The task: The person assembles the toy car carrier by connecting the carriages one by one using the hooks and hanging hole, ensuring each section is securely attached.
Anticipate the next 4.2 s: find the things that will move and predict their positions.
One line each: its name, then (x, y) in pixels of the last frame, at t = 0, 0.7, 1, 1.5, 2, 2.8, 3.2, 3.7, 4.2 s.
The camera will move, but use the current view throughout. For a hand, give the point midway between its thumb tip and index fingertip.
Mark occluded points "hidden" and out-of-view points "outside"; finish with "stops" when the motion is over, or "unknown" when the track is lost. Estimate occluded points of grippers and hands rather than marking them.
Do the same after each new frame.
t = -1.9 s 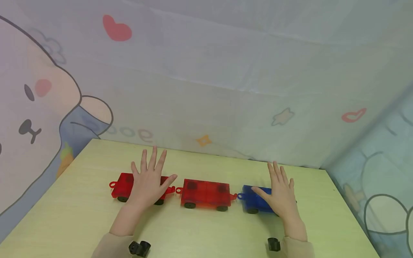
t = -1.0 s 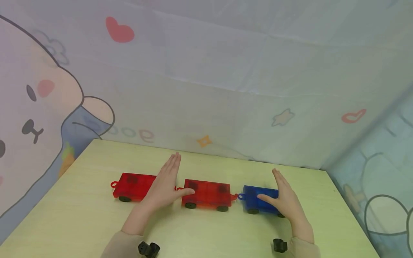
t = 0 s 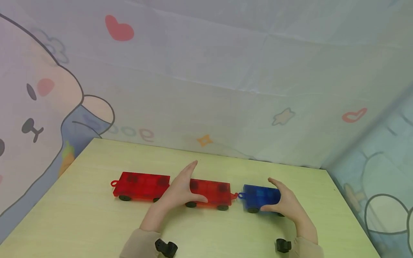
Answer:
left hand: (202, 176) (210, 182) (211, 183) stops

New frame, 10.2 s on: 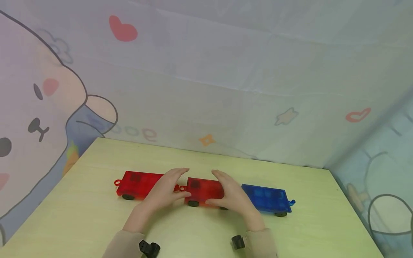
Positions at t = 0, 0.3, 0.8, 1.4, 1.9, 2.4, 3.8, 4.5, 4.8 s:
left hand: (190, 179) (183, 177) (171, 178) stops

